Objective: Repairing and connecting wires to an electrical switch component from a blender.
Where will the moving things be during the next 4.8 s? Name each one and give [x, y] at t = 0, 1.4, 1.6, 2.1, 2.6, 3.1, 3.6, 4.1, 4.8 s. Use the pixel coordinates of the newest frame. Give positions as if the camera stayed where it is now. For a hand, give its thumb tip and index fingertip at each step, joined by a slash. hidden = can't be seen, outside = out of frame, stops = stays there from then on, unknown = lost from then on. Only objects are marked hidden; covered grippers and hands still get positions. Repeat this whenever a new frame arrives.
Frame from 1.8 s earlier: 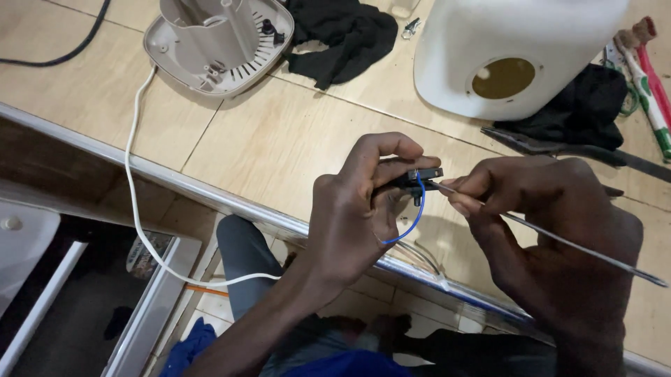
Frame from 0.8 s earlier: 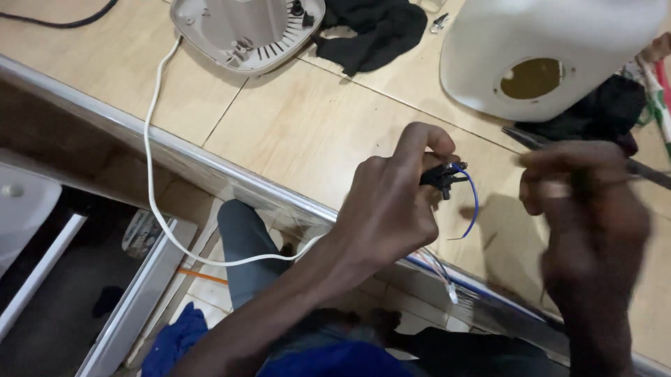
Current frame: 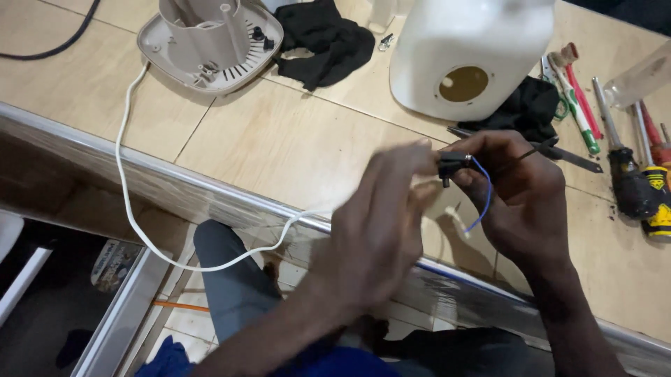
black switch body with blue wire: [453, 160] [450, 147] [447, 147] [441, 151] [442, 153] [444, 156] [458, 167] [467, 168] [461, 178]
black square switch cover: [448, 172] [453, 167] [453, 168] [462, 177] [454, 175] [451, 180] [452, 179] [453, 178] [461, 165]
thin metal rod tool: [516, 161] [528, 191] [530, 186] [509, 191] [492, 196] [490, 196] [552, 226] [548, 218] [539, 213]
white power cord: [147, 243] [167, 234] [171, 236] [165, 237] [164, 233] [164, 237] [177, 232] [184, 231] [176, 240]
left hand: [424, 189]/[435, 166] [437, 167]/[437, 146] [432, 158]/[438, 148] [426, 155]/[430, 145] [428, 158]/[428, 147] [428, 159]/[431, 146] [445, 169]/[445, 161] [433, 161]/[435, 159] [440, 170]/[441, 172]
right hand: [455, 171]/[462, 150] [462, 169]/[476, 167] [460, 173]/[474, 165] [478, 182]/[477, 174] [467, 176]/[464, 170] [466, 175]/[464, 170] [468, 177]/[470, 153] [487, 175]/[490, 153] [484, 177]/[478, 159]

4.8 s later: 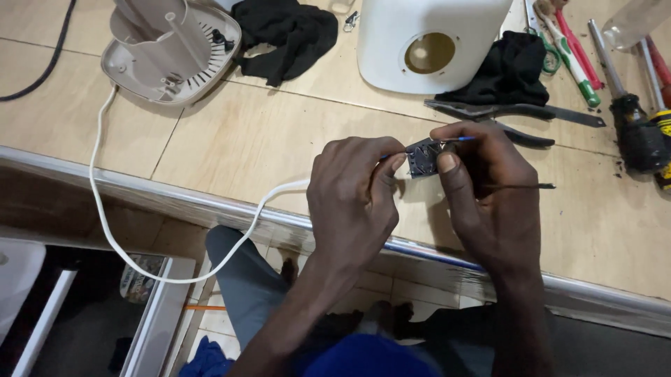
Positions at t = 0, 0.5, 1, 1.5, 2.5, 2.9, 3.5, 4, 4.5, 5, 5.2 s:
black switch body with blue wire: [423, 159] [419, 161] [418, 161] [416, 165] [414, 165] [414, 164] [412, 167] [414, 172] [416, 172] [417, 172] [419, 167]
thin metal rod tool: [508, 186] [500, 187] [501, 188] [499, 189] [498, 190] [500, 191] [517, 199] [500, 190] [519, 194] [509, 185] [512, 186]
left hand: [397, 154]/[401, 155] [392, 155]/[397, 159] [368, 181]/[402, 151] [363, 186]/[399, 154] [405, 161]/[414, 146] [398, 160]/[400, 149] [401, 170]/[405, 149] [390, 163]/[401, 169] [370, 176]/[398, 172] [380, 169]/[394, 165] [375, 171]/[403, 156]
right hand: [446, 155]/[440, 136] [439, 155]/[437, 138] [439, 155]/[434, 138] [435, 160]/[430, 144] [432, 161]/[430, 142] [432, 164]/[432, 143] [428, 169]/[426, 148] [431, 165]/[429, 146] [433, 163]/[428, 149] [429, 169]/[431, 153] [435, 164]/[436, 149]

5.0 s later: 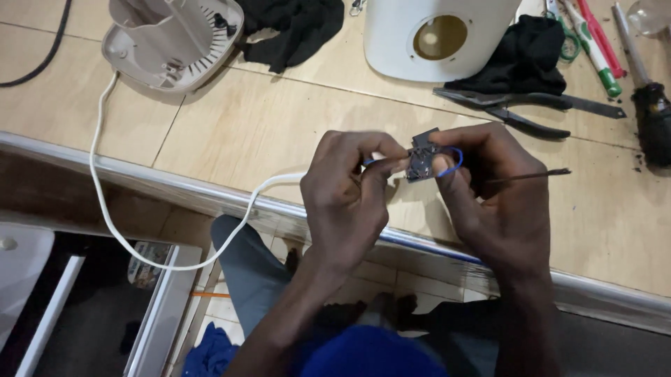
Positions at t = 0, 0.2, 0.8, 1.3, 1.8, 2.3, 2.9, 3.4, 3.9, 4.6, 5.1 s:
thin metal rod tool: [519, 177] [522, 179] [523, 168] [523, 166] [508, 175] [507, 170] [523, 168] [529, 174] [528, 171] [521, 177] [528, 172]
white power cord: [132, 250] [129, 252] [124, 253] [119, 258] [122, 257] [127, 247] [122, 251] stops
left hand: [382, 159]/[398, 155] [378, 161]/[407, 146] [374, 175]/[399, 153] [390, 148]/[399, 161] [387, 148]/[392, 154] [401, 157]/[418, 141] [407, 140]/[408, 145] [406, 151]/[417, 149] [403, 147]/[414, 147] [408, 156]/[415, 151] [408, 149]/[418, 140]
right hand: [434, 160]/[436, 143] [441, 155]/[442, 139] [435, 158]/[436, 139] [428, 163]/[431, 143] [434, 159]/[436, 141] [431, 159]/[438, 146] [434, 165]/[444, 150] [446, 156]/[448, 140] stops

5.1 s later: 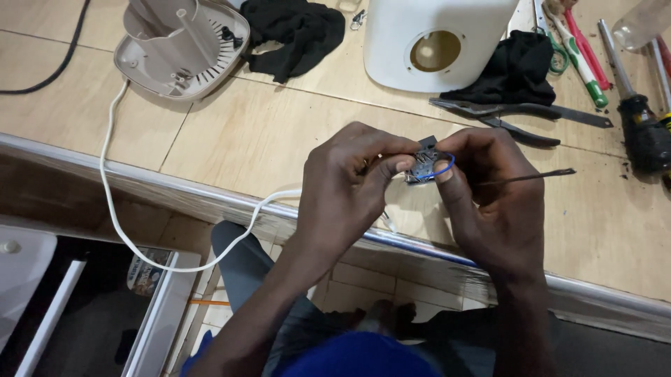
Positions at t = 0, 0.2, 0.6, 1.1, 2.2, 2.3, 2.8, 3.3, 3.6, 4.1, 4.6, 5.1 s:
black switch body with blue wire: [423, 165] [422, 165] [405, 158] [403, 156] [390, 153] [389, 152] [389, 153] [393, 158] [395, 161] [398, 163] [393, 163] [391, 164]
black square switch cover: [428, 142] [427, 142] [429, 150] [422, 153] [422, 152] [424, 151] [412, 171] [408, 158] [409, 159] [418, 163] [411, 162] [408, 162]
thin metal rod tool: [519, 178] [517, 176] [512, 177] [506, 182] [450, 183] [454, 169] [474, 192] [460, 183] [470, 175] [487, 161] [466, 145] [465, 137]
white power cord: [136, 251] [134, 250] [122, 259] [116, 259] [112, 260] [112, 261] [114, 261] [115, 262] [120, 262] stops
left hand: [407, 156]/[416, 147] [401, 157]/[418, 149] [387, 152]/[401, 138] [386, 151]/[399, 141] [375, 142]/[387, 139] [376, 143]/[386, 136] [376, 144]/[386, 141] [383, 147]/[391, 148] [392, 170]/[397, 144] [391, 181]/[399, 148] [399, 185]/[394, 152] [397, 180]/[393, 157]
right hand: [440, 163]/[444, 147] [439, 164]/[443, 145] [444, 156]/[441, 139] [420, 167]/[426, 149] [427, 169]/[429, 141] [427, 167]/[430, 142] [419, 175]/[422, 161] [415, 163]/[412, 156] [415, 164]/[415, 160] [422, 163]/[419, 158] [411, 164]/[414, 155] [406, 164]/[409, 160]

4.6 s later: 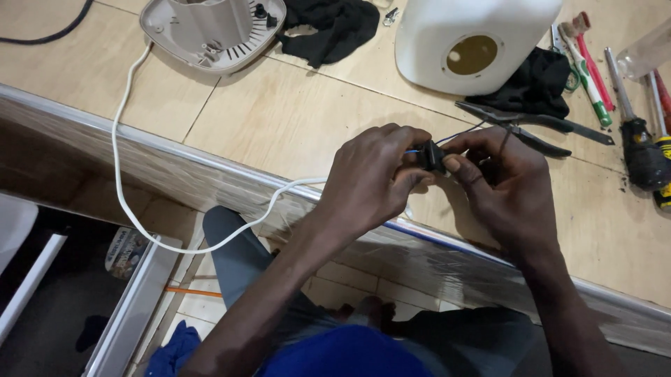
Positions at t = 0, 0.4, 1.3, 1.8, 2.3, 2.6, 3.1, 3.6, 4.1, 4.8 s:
black switch body with blue wire: [428, 156] [426, 157] [421, 160] [426, 167] [427, 158] [429, 155] [447, 158] [457, 163] [464, 164] [469, 164]
black square switch cover: [438, 158] [434, 158] [430, 159] [445, 151] [464, 158] [457, 170] [481, 171] stops
thin metal rod tool: [504, 145] [505, 136] [485, 143] [512, 139] [530, 148] [490, 166] [493, 164] [498, 173] [504, 177] [509, 196]
white power cord: [146, 232] [145, 235] [144, 237] [147, 232] [146, 228] [146, 230] [155, 229] [169, 227] [177, 226] [184, 218]
left hand: [431, 178]/[428, 146] [429, 173]/[426, 151] [426, 180]/[421, 152] [429, 185]/[428, 154] [427, 173]/[432, 139] [426, 173]/[427, 143] [433, 174]/[440, 146] [442, 159]/[455, 144] [443, 157]/[453, 140] [447, 156]/[446, 163]
right hand: [448, 158]/[449, 150] [443, 158]/[446, 155] [444, 162]/[446, 156] [460, 156]/[464, 149] [475, 159]/[476, 156] [470, 173]/[470, 167] [451, 176]/[464, 123] [454, 179]/[464, 145] [470, 177]/[470, 145] [473, 179]/[474, 146]

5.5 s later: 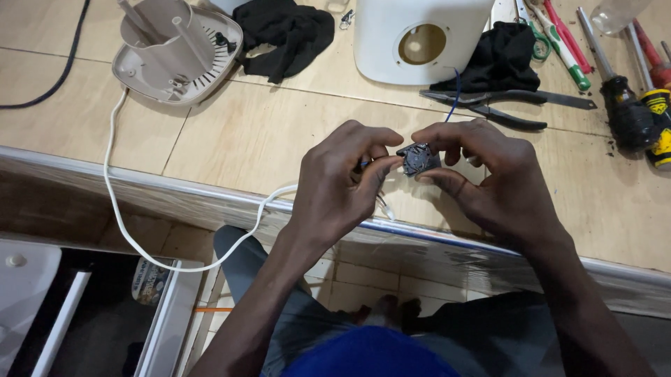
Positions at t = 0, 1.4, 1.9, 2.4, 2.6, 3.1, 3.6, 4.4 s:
black switch body with blue wire: [417, 158] [416, 166] [418, 163] [403, 152] [404, 152] [405, 153] [405, 154] [409, 159]
thin metal rod tool: [462, 185] hidden [454, 172] [436, 159] [426, 157] [423, 153] [419, 155] [447, 163]
white power cord: [139, 250] [137, 250] [137, 245] [137, 253] [138, 252] [139, 244] [145, 240] [143, 237]
left hand: [398, 156]/[401, 141] [402, 162]/[410, 147] [408, 156]/[402, 164] [396, 145]/[404, 134] [395, 145]/[404, 135] [401, 148]/[406, 133] [401, 150]/[407, 140] [400, 154]/[402, 148]
right hand: [422, 173]/[420, 139] [422, 158]/[420, 147] [431, 162]/[419, 140] [446, 165]/[426, 128] [436, 161]/[425, 146] [444, 154]/[424, 145] [427, 155]/[421, 150] [412, 155]/[402, 138]

